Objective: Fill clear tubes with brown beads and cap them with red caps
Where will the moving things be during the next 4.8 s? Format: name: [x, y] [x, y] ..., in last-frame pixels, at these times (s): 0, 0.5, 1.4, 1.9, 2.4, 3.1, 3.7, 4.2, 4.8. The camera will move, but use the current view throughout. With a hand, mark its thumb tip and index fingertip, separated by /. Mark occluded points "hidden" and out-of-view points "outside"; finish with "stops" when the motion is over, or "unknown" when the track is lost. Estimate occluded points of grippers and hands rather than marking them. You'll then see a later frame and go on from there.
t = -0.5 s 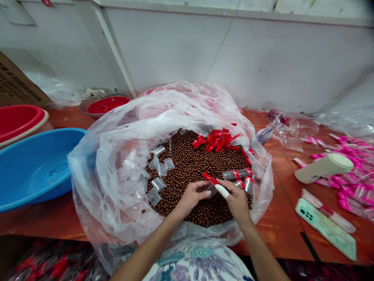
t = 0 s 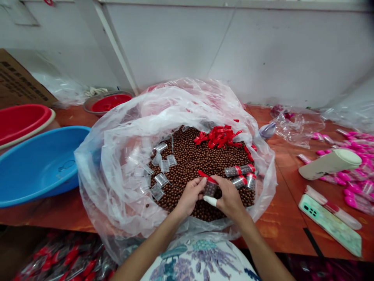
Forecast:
clear plastic tube: [210, 189] [211, 190] [202, 192] [204, 197] [205, 192] [205, 199] [215, 192] [230, 171] hidden
red plastic cap: [209, 179] [210, 179] [204, 181] [208, 186] [205, 182] [207, 189] [219, 183] hidden hidden
clear plastic tube: hidden hidden hidden hidden hidden hidden hidden [174, 156] [189, 180]
left hand: [207, 180]/[211, 181] [201, 177]/[213, 178] [202, 182]/[209, 176] [207, 187]/[213, 183] [196, 176]/[211, 178] [205, 185]/[213, 191] [201, 177]/[206, 175] [171, 161]/[177, 156] [194, 176]/[197, 173]
right hand: [209, 196]/[211, 177] [210, 198]/[212, 177] [221, 193]/[214, 194] [219, 188]/[215, 183] [210, 200]/[210, 182] [210, 207]/[210, 183] [215, 200]/[220, 179] [240, 165]/[233, 153] [215, 156]/[208, 154]

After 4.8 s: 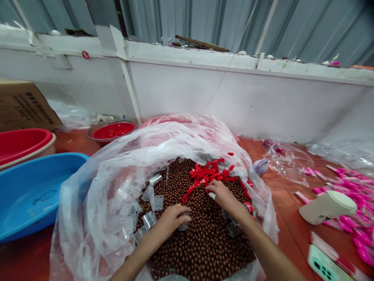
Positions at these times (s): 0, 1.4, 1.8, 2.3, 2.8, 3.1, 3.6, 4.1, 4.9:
clear plastic tube: [183, 222] [206, 219] [206, 229] [202, 242] [215, 236] [217, 235] [211, 238] [210, 243] [203, 258]
red plastic cap: hidden [229, 230] [224, 226] [225, 230] [235, 230] [234, 230] [226, 230] [217, 234] [205, 244]
left hand: [190, 219]/[192, 213] [209, 225]/[210, 215] [207, 235]/[209, 222] [204, 248]/[207, 237] [217, 242]/[218, 231] [218, 244]/[218, 230] [212, 248]/[213, 233] [212, 253]/[214, 234] [204, 234]/[210, 238]
right hand: [212, 192]/[205, 190] [233, 240]/[231, 222] [228, 233]/[224, 221] [228, 237]/[226, 224] [240, 236]/[236, 225] [238, 237]/[234, 226] [230, 236]/[226, 227] [224, 243]/[218, 228] [207, 264]/[202, 237]

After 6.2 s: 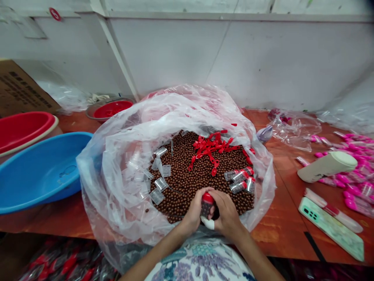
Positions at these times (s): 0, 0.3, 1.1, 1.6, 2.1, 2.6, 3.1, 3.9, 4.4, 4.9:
clear plastic tube: [205, 209] [207, 209] [208, 209] [209, 204] [210, 208] [211, 200] [224, 200] [219, 200] hidden hidden
red plastic cap: [207, 198] [210, 199] [209, 199] [213, 194] [211, 197] [212, 191] [228, 192] hidden hidden hidden
red plastic cap: hidden hidden hidden hidden hidden hidden [199, 155] [191, 162] [121, 99] hidden
left hand: [205, 190]/[214, 190] [207, 190]/[216, 191] [207, 188]/[216, 193] [210, 188]/[219, 197] [208, 187]/[215, 208] [205, 181]/[219, 193] [200, 162]/[203, 157] [192, 164]/[190, 166] [125, 104]/[125, 111] [199, 145]/[203, 141]
right hand: [209, 216]/[210, 195] [210, 215]/[209, 192] [210, 215]/[207, 192] [211, 213]/[214, 187] [209, 215]/[211, 192] [210, 209]/[211, 186] [222, 207]/[231, 188] [230, 213]/[226, 199] unknown

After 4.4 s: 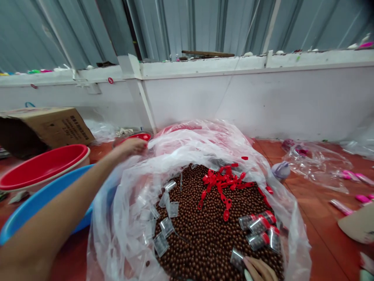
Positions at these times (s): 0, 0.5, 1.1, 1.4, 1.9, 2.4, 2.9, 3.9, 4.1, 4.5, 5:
clear plastic tube: hidden hidden [239, 254] [244, 244] hidden hidden hidden hidden hidden hidden hidden
clear plastic tube: hidden hidden hidden hidden [163, 239] [175, 241] [195, 234] [209, 229] [215, 231] [227, 236] [227, 236]
red plastic cap: hidden hidden [226, 210] [226, 210] [225, 203] [225, 229] [228, 252] [249, 248] stops
left hand: [147, 144]/[146, 148] [210, 181]/[214, 176] [175, 213]/[177, 209] [172, 229]/[174, 222] [170, 243]/[172, 228] [180, 248]/[178, 237] [196, 238]/[198, 229] [208, 230]/[208, 222] [216, 233]/[215, 226] [227, 239]/[224, 231] [227, 241]/[228, 231]

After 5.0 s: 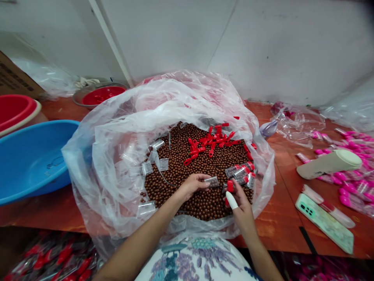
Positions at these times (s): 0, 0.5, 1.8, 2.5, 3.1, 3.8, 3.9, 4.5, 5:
clear plastic tube: [212, 182] [210, 186] [206, 191] [208, 194] [208, 196] [207, 205] [208, 206] [207, 198] hidden
red plastic cap: [230, 187] [224, 182] hidden [218, 189] [214, 189] [214, 194] [213, 196] [211, 188] hidden
left hand: [212, 186]/[213, 179] [210, 192]/[211, 183] [209, 197]/[210, 186] [211, 199]/[211, 188] [215, 198]/[217, 192] [208, 187]/[215, 190] [206, 185]/[216, 188] [212, 181]/[217, 180] [246, 182]/[240, 170]

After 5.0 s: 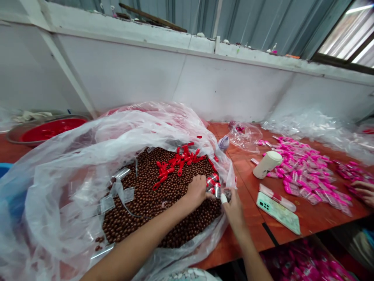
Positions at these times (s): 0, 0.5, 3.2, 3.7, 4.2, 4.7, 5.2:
clear plastic tube: hidden hidden [119, 201] [123, 199] [126, 193] [125, 204] [129, 229]
red plastic cap: hidden hidden [152, 188] [152, 203] [150, 211] stops
left hand: [211, 194]/[205, 184] [196, 198]/[200, 187] unknown
right hand: [222, 197]/[221, 189] [216, 194]/[212, 185] [178, 212]/[172, 205] [160, 204]/[150, 199] [179, 168]/[177, 160] [156, 208]/[142, 207] [171, 165]/[169, 164]

